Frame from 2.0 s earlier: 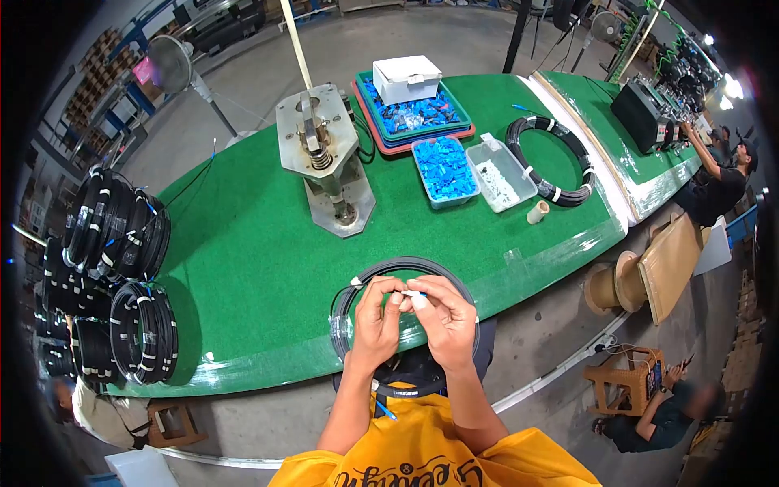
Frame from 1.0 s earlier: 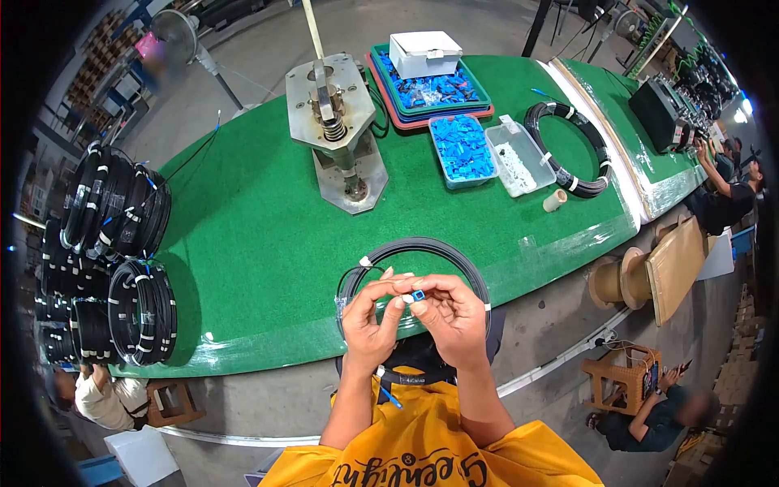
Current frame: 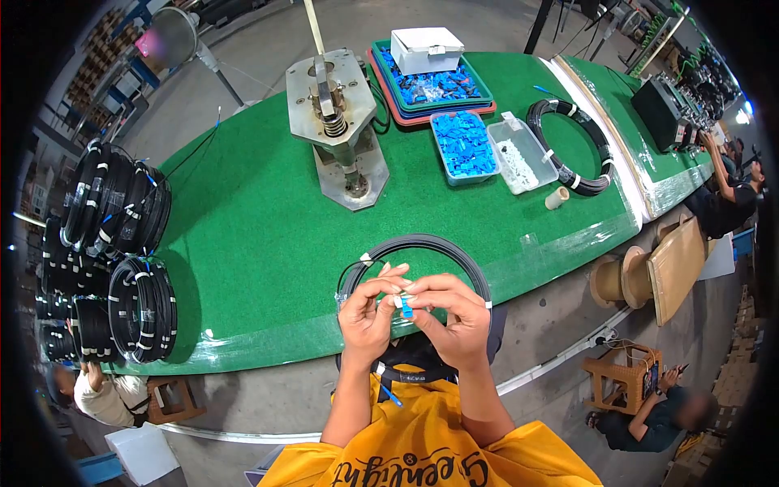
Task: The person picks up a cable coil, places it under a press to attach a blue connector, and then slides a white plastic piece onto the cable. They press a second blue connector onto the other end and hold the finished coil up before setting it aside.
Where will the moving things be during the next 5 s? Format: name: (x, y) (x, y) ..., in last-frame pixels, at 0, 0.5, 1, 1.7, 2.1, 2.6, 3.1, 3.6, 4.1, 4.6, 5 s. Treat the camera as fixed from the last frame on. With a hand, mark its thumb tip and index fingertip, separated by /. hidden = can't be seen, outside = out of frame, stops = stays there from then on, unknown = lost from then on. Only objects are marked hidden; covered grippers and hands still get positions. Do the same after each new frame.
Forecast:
blue connector: (407, 309) (410, 307) (410, 307) (409, 306) (411, 304) (412, 306) (412, 304) (419, 308) (425, 305) (420, 302) (424, 295)
left hand: (396, 295)/(395, 288) (400, 296)/(403, 291) (398, 294)/(402, 290) (399, 295)/(401, 288) (403, 295)/(403, 288) (401, 295)/(404, 290) (402, 296)/(403, 291) (405, 294)/(406, 289) (411, 298)/(411, 293) (411, 300)/(409, 296) (416, 299)/(410, 290)
right hand: (408, 311)/(413, 299) (412, 309)/(427, 281) (409, 312)/(432, 278) (412, 308)/(430, 277) (413, 307)/(430, 278) (413, 309)/(423, 288) (412, 307)/(419, 297) (417, 312)/(428, 300) (423, 310)/(432, 298) (417, 312)/(434, 280) (420, 300)/(426, 286)

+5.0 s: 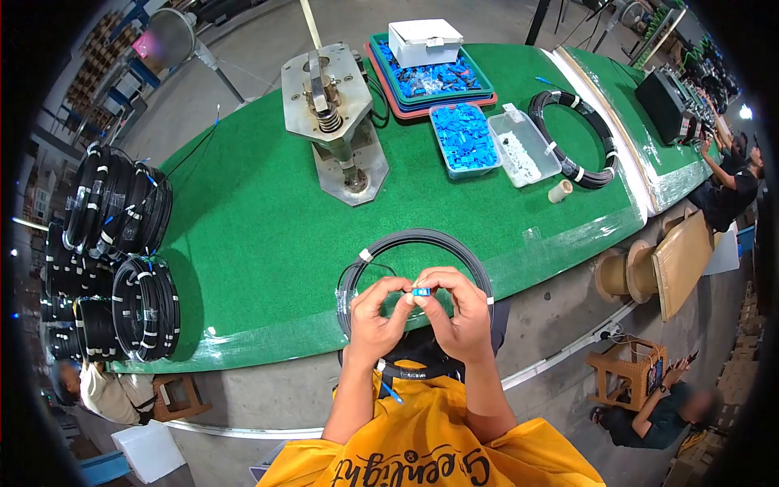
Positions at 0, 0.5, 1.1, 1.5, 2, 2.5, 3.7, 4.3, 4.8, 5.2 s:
blue connector: (421, 292) (417, 291) (422, 284) (421, 288) (419, 288) (420, 285) (432, 272) stops
left hand: (414, 296)/(408, 286) (410, 301)/(405, 296) (413, 299)/(407, 298) (408, 298)/(401, 296) (407, 298)/(401, 302) (412, 296)/(403, 294) (407, 284)/(406, 275) stops
right hand: (417, 298)/(422, 284) (410, 299)/(417, 283) (420, 293)/(424, 272) (417, 294)/(421, 280) (415, 294)/(418, 280) (413, 293)/(423, 269) (439, 275)/(438, 258) (437, 276)/(440, 262) (438, 282)/(438, 268) (437, 283)/(436, 272)

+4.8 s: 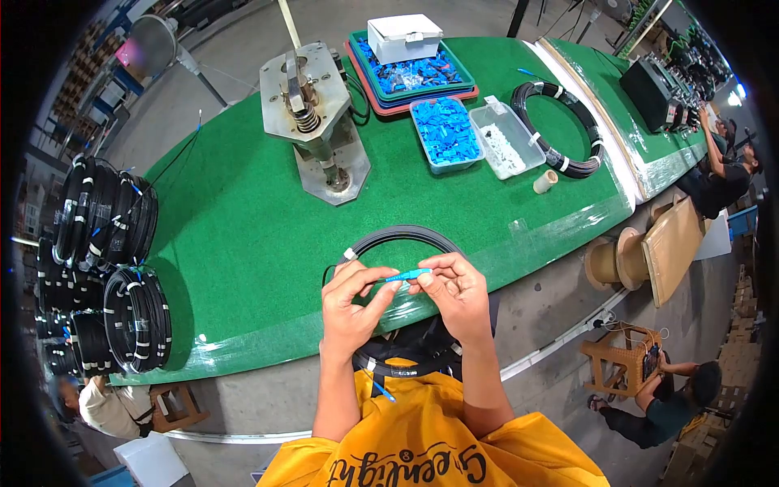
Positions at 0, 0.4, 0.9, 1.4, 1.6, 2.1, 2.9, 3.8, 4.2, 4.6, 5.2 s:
black cable coil: (405, 301) (407, 301) (407, 299) (407, 301) (407, 302) (408, 302) (401, 303) (480, 249) (484, 227) (490, 216) (500, 202)
blue connector: (415, 274) (417, 274) (416, 277) (424, 279) (422, 279) (425, 280) (425, 199) (512, 173) (503, 168) (510, 174) (514, 172)
left hand: (394, 285)/(391, 275) (396, 286)/(394, 273) (398, 289)/(394, 276) (404, 290)/(402, 275) (407, 289)/(403, 275) (409, 290)/(405, 277) (390, 227)/(387, 225) (481, 185)/(475, 187) (481, 178)/(480, 176) (486, 187)/(488, 179) (507, 169)/(509, 166)
right hand: (422, 279)/(422, 265) (421, 280)/(420, 268) (419, 278)/(418, 271) (431, 280)/(430, 272) (425, 281)/(424, 273) (425, 285)/(426, 270) (415, 243)/(446, 196) (505, 209)/(507, 198) (501, 196)/(504, 187) (503, 178)/(501, 176) (507, 187)/(512, 177)

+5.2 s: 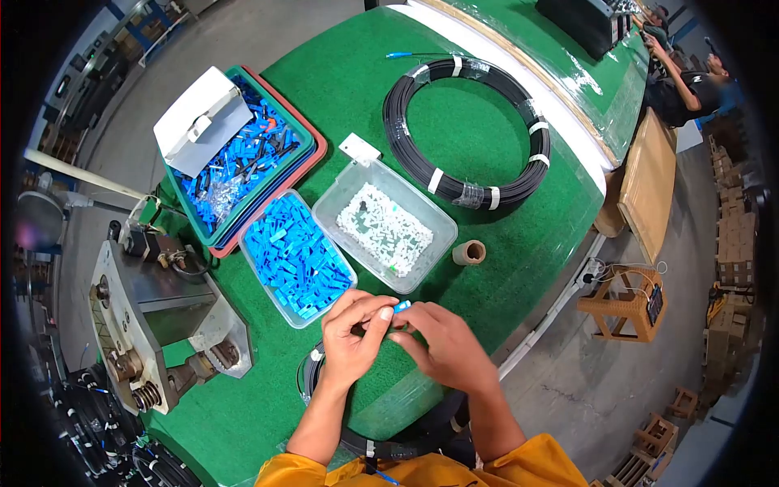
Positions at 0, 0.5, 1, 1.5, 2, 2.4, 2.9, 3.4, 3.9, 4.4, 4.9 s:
black cable coil: (387, 384) (385, 374) (387, 373) (385, 377) (381, 380) (379, 381) (378, 383) (379, 384) (379, 386) (380, 408) (384, 399)
blue connector: (402, 307) (399, 297) (397, 293) (390, 298) (389, 301) (388, 301) (385, 297) (383, 297) (384, 297) (407, 339) (407, 333)
small white plastic cap: hidden hidden hidden (409, 282) (399, 293) (397, 293) (393, 287) (388, 288) (389, 290) hidden hidden
left hand: (389, 310)/(392, 300) (391, 305)/(388, 294) (388, 301)/(385, 292) (382, 307)/(381, 297) (382, 310)/(379, 298) (383, 309)/(380, 297) (378, 305)/(378, 297) (374, 306)/(376, 298) (376, 307)/(377, 297) (314, 367)/(308, 349) (320, 407)/(291, 382)
right hand: (397, 338)/(400, 323) (410, 250)/(408, 250) (406, 251)/(411, 251) (413, 290)/(406, 268) (405, 298)/(399, 282) (405, 296)/(398, 284) (398, 298)/(399, 278) (388, 304)/(392, 284) (386, 311)/(391, 290) (423, 339)/(420, 326) (419, 339)/(415, 319)

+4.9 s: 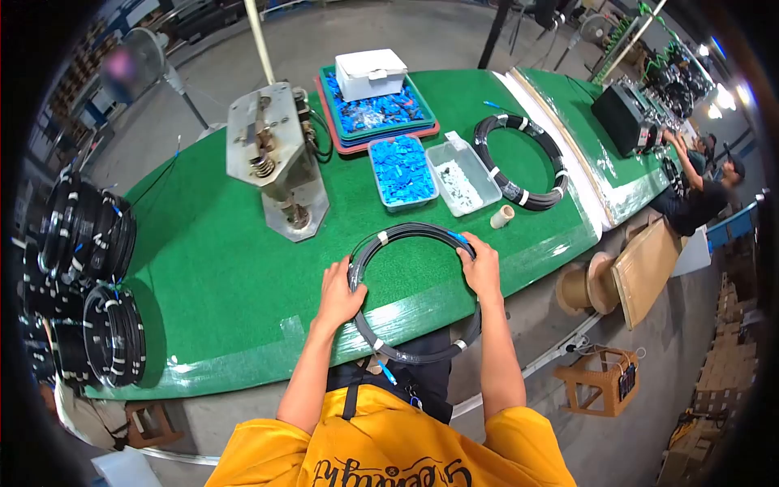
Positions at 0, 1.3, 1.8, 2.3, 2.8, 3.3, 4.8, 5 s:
black cable coil: (415, 293) (320, 288) (290, 248) (280, 239) (280, 233) (283, 230) (291, 229) (293, 228)
blue connector: (458, 237) (391, 241) (306, 200) (254, 165) (264, 157) (255, 139) (279, 145) (280, 145)
left hand: (358, 285)/(347, 254) (251, 276)/(237, 247) (215, 235)/(234, 226) (186, 240)/(220, 241) (200, 226)/(214, 232) (193, 237)/(212, 238) (227, 288)/(251, 273) (230, 287)/(252, 272)
right hand: (460, 251)/(463, 235) (382, 244)/(391, 228) (332, 215)/(332, 181) (336, 212)/(343, 198) (345, 211)/(351, 202) (348, 221)/(352, 210) (359, 248)/(361, 230) (359, 250)/(361, 230)

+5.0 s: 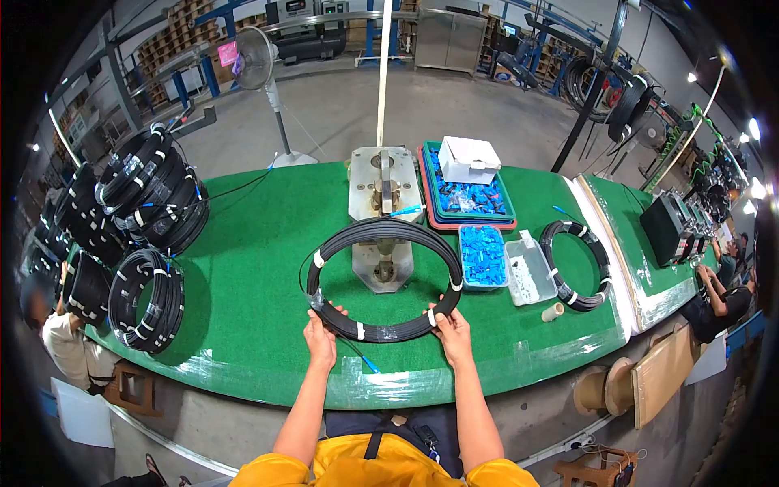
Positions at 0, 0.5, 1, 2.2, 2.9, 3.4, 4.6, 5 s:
small roll of clear wrap: (553, 313) (553, 313) (553, 313) (553, 313) (553, 313) (553, 313) (478, 310) (413, 307)
left hand: (309, 311)/(329, 305) (308, 312)/(329, 306) (308, 312)/(329, 307) (327, 295)/(319, 287) (465, 354)/(466, 345) (548, 325)/(553, 300) (467, 311)/(467, 297) (399, 308)/(397, 298)
right hand: (437, 315)/(440, 298) (436, 315)/(440, 299) (438, 316)/(440, 301) (441, 291)/(447, 281) (510, 336)/(513, 328) (557, 328)/(560, 324) (482, 315)/(489, 295) (412, 316)/(420, 289)

